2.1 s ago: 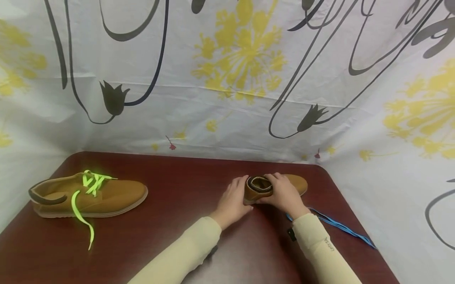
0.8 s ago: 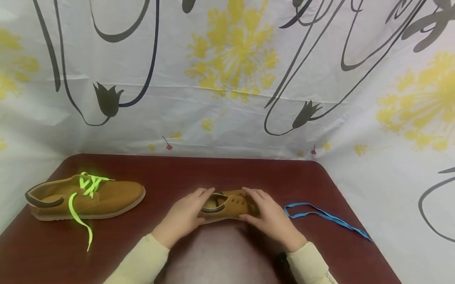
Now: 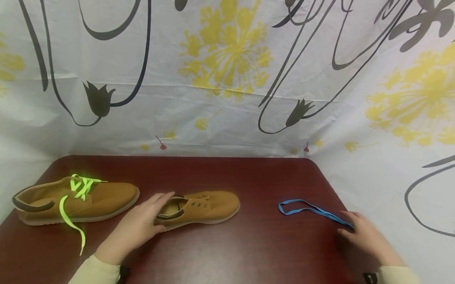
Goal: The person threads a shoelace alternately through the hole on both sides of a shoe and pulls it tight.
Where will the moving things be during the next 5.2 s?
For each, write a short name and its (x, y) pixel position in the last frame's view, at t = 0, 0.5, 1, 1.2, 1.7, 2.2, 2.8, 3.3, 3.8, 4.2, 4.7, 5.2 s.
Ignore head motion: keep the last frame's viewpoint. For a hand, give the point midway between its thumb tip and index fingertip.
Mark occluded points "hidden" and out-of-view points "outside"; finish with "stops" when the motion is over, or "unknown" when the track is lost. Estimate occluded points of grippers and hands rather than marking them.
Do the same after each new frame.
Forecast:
blue shoelace: (315, 210) (313, 210) (299, 210) (288, 214) (273, 213) (261, 216) (254, 212) (251, 215) stops
left hand: (173, 210) (173, 210) (173, 209) (173, 208) (189, 201) (202, 203) (205, 206) (206, 210) (206, 210) (200, 202) (199, 206) (206, 209)
right hand: (342, 220) (347, 231) (314, 242) (293, 245) (260, 237) (235, 222) (221, 224) (212, 219) (211, 221) (210, 218) stops

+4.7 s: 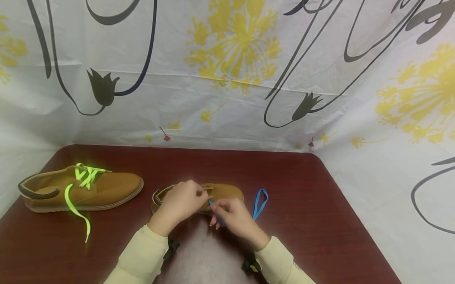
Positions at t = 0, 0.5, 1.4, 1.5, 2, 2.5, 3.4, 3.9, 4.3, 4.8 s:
blue shoelace: (257, 213) (256, 213) (257, 210) (257, 211) (256, 210) (214, 205) (211, 201) (211, 202) (216, 204) (217, 203)
left hand: (203, 199) (209, 203) (213, 188) (214, 187) (217, 190) (212, 173) (200, 148) (204, 152) (212, 164) (217, 180)
right hand: (213, 210) (212, 210) (217, 198) (217, 198) (217, 200) (216, 201) (217, 201) (217, 201) (219, 186) (214, 188)

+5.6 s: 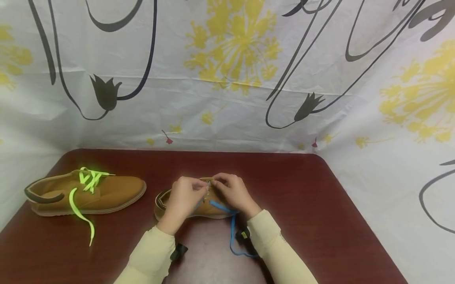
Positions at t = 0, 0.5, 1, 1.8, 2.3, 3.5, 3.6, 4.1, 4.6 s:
right hand: (215, 181) (215, 181) (215, 183) (215, 182) (217, 177) (219, 173) (222, 170) (240, 155) (250, 147)

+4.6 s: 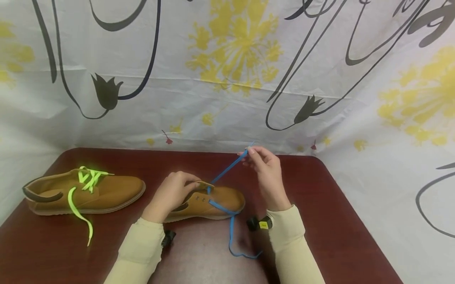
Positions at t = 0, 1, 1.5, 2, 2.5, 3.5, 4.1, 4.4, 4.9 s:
blue shoelace: (218, 205) (216, 208) (216, 212) (215, 213) (214, 215) (210, 209) (210, 215) stops
left hand: (205, 185) (203, 183) (204, 183) (204, 181) (204, 180) (194, 172) (199, 180) (202, 182) (204, 185)
right hand: (250, 149) (235, 164) (236, 189) (233, 186) (232, 187) (236, 182) (249, 170) (256, 164) (266, 155)

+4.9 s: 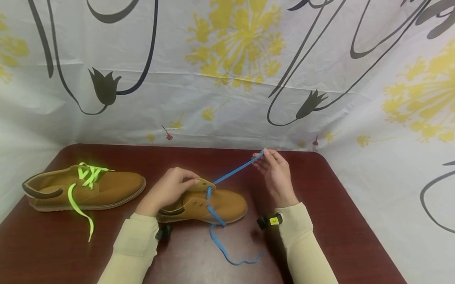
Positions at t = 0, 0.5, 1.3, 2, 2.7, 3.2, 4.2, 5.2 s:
left hand: (204, 182) (205, 183) (208, 183) (209, 184) (210, 184) (207, 203) (208, 202) (203, 199)
right hand: (268, 151) (270, 142) (269, 122) (257, 137) (235, 173) (223, 199) (216, 211) (213, 207)

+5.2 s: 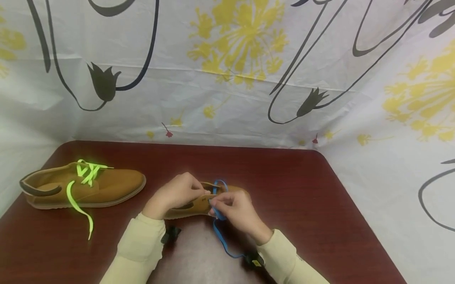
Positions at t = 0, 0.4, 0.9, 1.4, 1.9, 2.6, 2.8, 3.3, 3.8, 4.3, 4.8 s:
blue shoelace: (218, 213) (219, 213) (218, 211) (218, 210) (219, 208) (219, 206) (219, 205) (218, 203) (217, 202) (216, 202) (218, 205)
left hand: (205, 197) (212, 197) (211, 190) (211, 181) (212, 183) (201, 171) (198, 168) (188, 161) (178, 150) (171, 150) (183, 162)
right hand: (214, 204) (214, 204) (222, 191) (221, 196) (225, 191) (226, 196) (226, 194) (224, 196) (222, 200) (222, 200) (252, 239)

